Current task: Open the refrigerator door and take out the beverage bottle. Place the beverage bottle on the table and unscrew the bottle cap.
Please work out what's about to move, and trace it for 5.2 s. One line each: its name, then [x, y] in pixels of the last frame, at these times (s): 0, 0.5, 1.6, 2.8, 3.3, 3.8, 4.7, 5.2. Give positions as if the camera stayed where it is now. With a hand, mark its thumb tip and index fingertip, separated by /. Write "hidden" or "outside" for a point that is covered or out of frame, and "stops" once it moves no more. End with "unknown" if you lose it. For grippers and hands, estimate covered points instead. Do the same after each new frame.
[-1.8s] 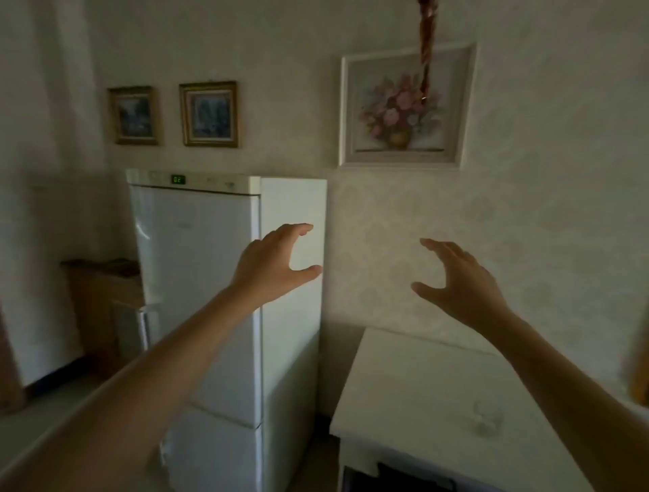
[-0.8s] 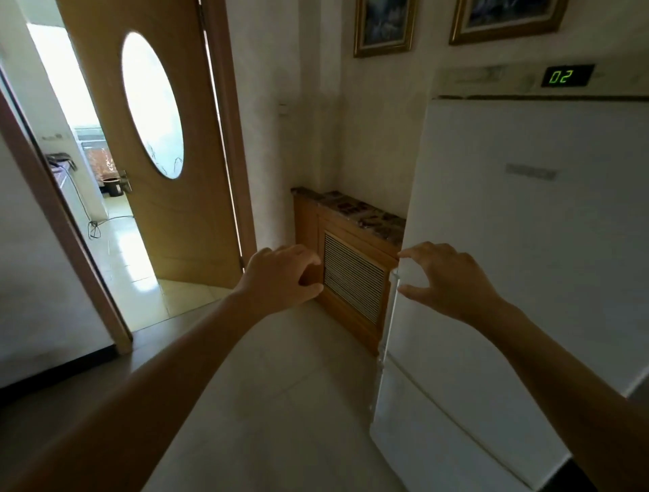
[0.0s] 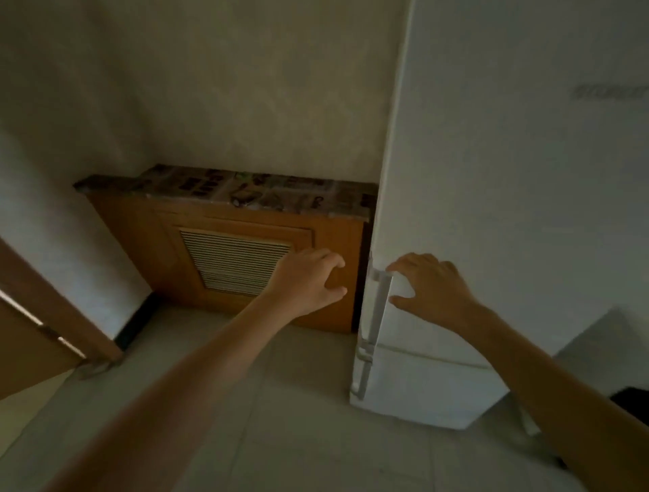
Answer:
white upper refrigerator door: [497, 193] [497, 193] [507, 229] outside outside outside outside hidden
clear bottle of dark red drink: hidden hidden hidden [573, 351] [559, 344] outside hidden hidden
white bottle cap: hidden hidden hidden [642, 310] [639, 314] outside hidden hidden
left hand: [350, 284]/[347, 257] [360, 220]/[356, 181] [396, 242]/[399, 184] [587, 411]/[607, 283] [583, 401]/[610, 280] outside unknown
right hand: [389, 293]/[385, 265] [368, 281]/[378, 261] [365, 300]/[368, 312] outside outside outside unknown

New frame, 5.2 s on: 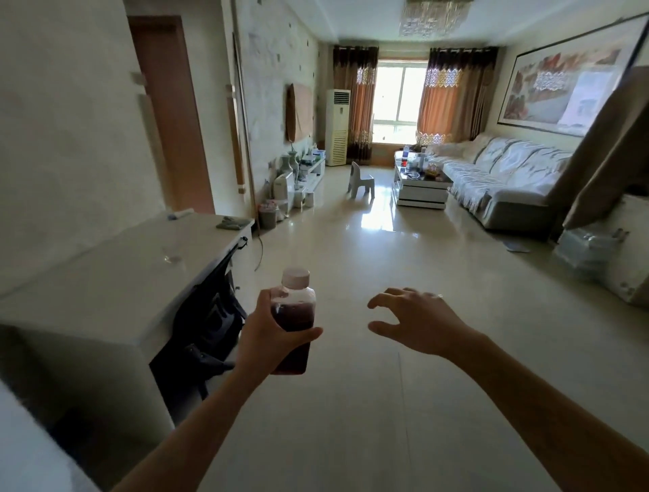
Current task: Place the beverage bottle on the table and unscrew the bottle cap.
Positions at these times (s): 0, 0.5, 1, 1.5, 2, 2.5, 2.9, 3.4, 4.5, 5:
clear bottle of dark red drink: [292, 327] [275, 245] [223, 212] [200, 203] [178, 204] [168, 205] [166, 205] [165, 205] [159, 201] [162, 213]
white bottle cap: [295, 277] [270, 216] [218, 191] [187, 183] [167, 182] [157, 178] [156, 179] hidden [155, 171] [155, 189]
left hand: [321, 333]/[285, 292] [294, 245]/[266, 229] [239, 210]/[212, 201] [204, 198]/[184, 191] [183, 200]/[166, 194] [171, 201]/[153, 198] [167, 202]/[149, 197] [166, 204]/[151, 198] [162, 199]/[144, 194] [167, 213]/[149, 207]
right hand: [366, 320]/[365, 298] [313, 230]/[308, 222] [247, 202]/[242, 199] [201, 182]/[193, 181] [160, 185]/[158, 187] [153, 181]/[151, 186] [155, 182]/[148, 187] [159, 184]/[152, 186] [161, 183]/[134, 172] [156, 195]/[147, 194]

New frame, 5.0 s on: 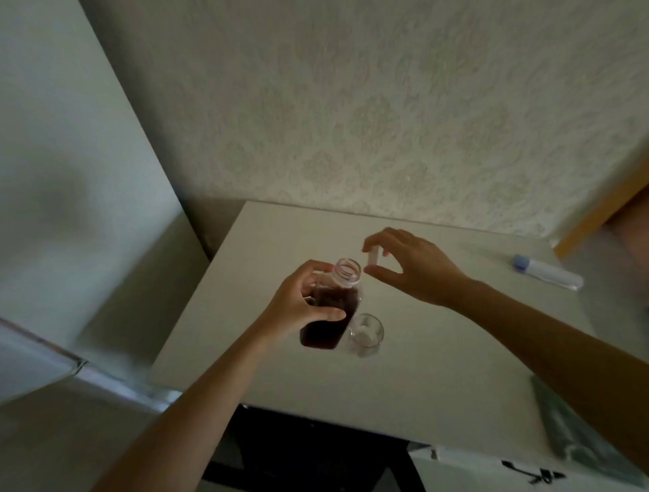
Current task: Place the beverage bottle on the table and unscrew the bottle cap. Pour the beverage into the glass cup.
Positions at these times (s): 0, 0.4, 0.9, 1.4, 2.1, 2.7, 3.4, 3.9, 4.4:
clear bottle of dark red drink: [331, 308] [322, 334] [324, 338] [320, 333] [304, 299] [303, 224] [297, 208] [301, 215] [312, 225]
white bottle cap: [374, 256] [402, 341] [393, 349] stops
small clear glass cup: [365, 334] [365, 334] [365, 334] [365, 334] [362, 299] [366, 241] [368, 241] [372, 249] [376, 247]
left hand: [343, 317]/[335, 274] [335, 342]/[319, 305] [332, 346]/[320, 310] [330, 342]/[315, 306] [318, 309]/[308, 271] [319, 243]/[331, 207] [311, 215]/[343, 192] [315, 223]/[347, 197] [332, 243]/[337, 199]
right hand: [366, 267]/[363, 248] [395, 348]/[400, 330] [390, 357]/[396, 332] [368, 357]/[387, 312] [351, 318]/[366, 277] [350, 263]/[371, 212] [352, 257]/[372, 207] [351, 262]/[376, 213] [352, 261]/[379, 214]

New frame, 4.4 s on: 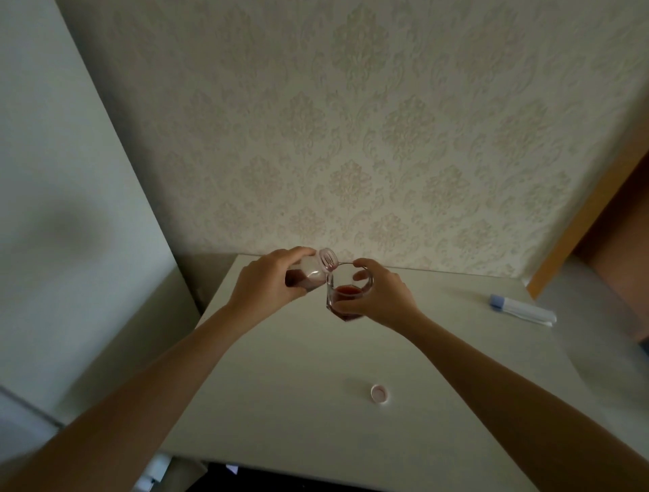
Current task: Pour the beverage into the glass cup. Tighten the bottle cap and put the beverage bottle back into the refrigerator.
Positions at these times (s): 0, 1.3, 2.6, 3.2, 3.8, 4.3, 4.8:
clear bottle of dark red drink: [292, 274] [289, 351] [310, 354] [317, 291] [317, 294] [311, 292] [305, 304]
white bottle cap: [379, 394] hidden [375, 345] [323, 245] [326, 239] [313, 235] [304, 234]
small clear glass cup: [349, 291] [346, 366] stops
left hand: [311, 289]/[313, 251] [299, 355]/[282, 326] [320, 361]/[305, 330] [333, 294]/[316, 253] [334, 289]/[318, 247] [325, 285]/[307, 244] [324, 290]/[304, 251]
right hand: [328, 304]/[351, 262] [334, 382]/[352, 350] [368, 352]/[371, 336] [322, 256]/[316, 238] [322, 247]/[329, 235] [312, 236]/[302, 222] [288, 226]/[300, 223]

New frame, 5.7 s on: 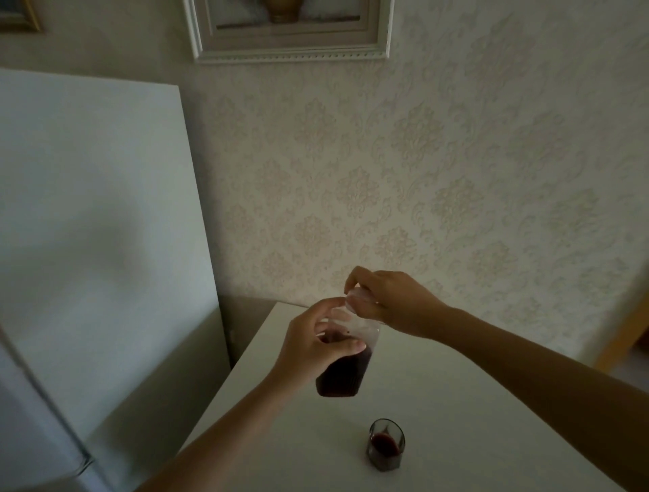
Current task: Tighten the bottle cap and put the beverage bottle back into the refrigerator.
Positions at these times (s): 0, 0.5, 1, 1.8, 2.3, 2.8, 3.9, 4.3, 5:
white upper refrigerator door: [28, 426] [28, 426] [28, 426] [28, 426] [28, 426] [28, 426] [28, 426] [28, 426] outside
clear bottle of dark red drink: [347, 353] [321, 353] [239, 369] hidden hidden hidden outside outside outside
white bottle cap: [361, 299] [335, 296] [245, 305] hidden hidden hidden outside outside outside
left hand: [364, 346]/[353, 305] [342, 344]/[324, 307] [262, 362]/[233, 315] unknown
right hand: [346, 298]/[347, 291] [340, 305]/[334, 280] [310, 341]/[303, 298] unknown

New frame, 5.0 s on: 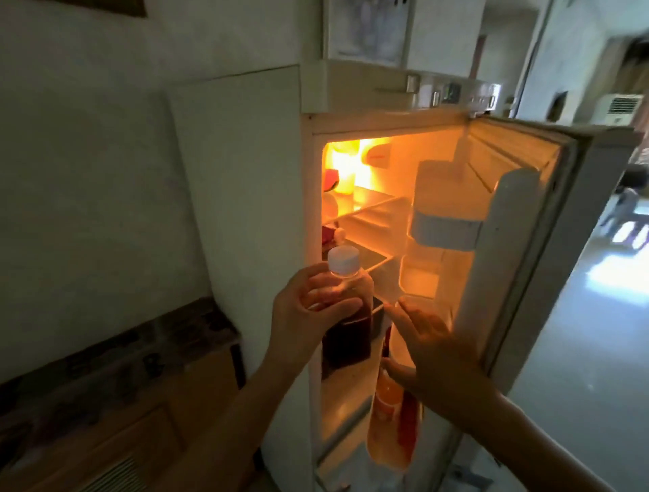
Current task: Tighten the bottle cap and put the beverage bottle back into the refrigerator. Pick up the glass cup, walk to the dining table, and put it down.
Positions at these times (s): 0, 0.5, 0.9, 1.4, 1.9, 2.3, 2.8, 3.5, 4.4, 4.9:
white upper refrigerator door: [512, 284] [517, 295] [510, 305] [494, 295] [495, 300] [485, 314] [443, 308] [386, 271] [389, 253] [389, 253]
clear bottle of dark red drink: [347, 314] [409, 294] [435, 313] [432, 309] [434, 325] [434, 325] hidden hidden hidden hidden
white bottle cap: [344, 260] [420, 248] [455, 273] [451, 268] [456, 277] [461, 287] hidden hidden hidden hidden
left hand: [356, 305]/[336, 268] [414, 287]/[410, 256] [434, 311]/[439, 281] [435, 299]/[442, 264] [439, 304]/[433, 269] [598, 358]/[530, 267] [478, 323]/[446, 264] [324, 281]/[341, 246] [500, 379]/[500, 370] [625, 372]/[620, 369]
right hand: [376, 361]/[381, 299] [383, 331]/[405, 281] [389, 329]/[420, 294] [396, 352]/[419, 313] [413, 397]/[418, 354] outside/[486, 441] [476, 478]/[472, 439] [341, 385]/[340, 390] [567, 430]/[570, 395] outside

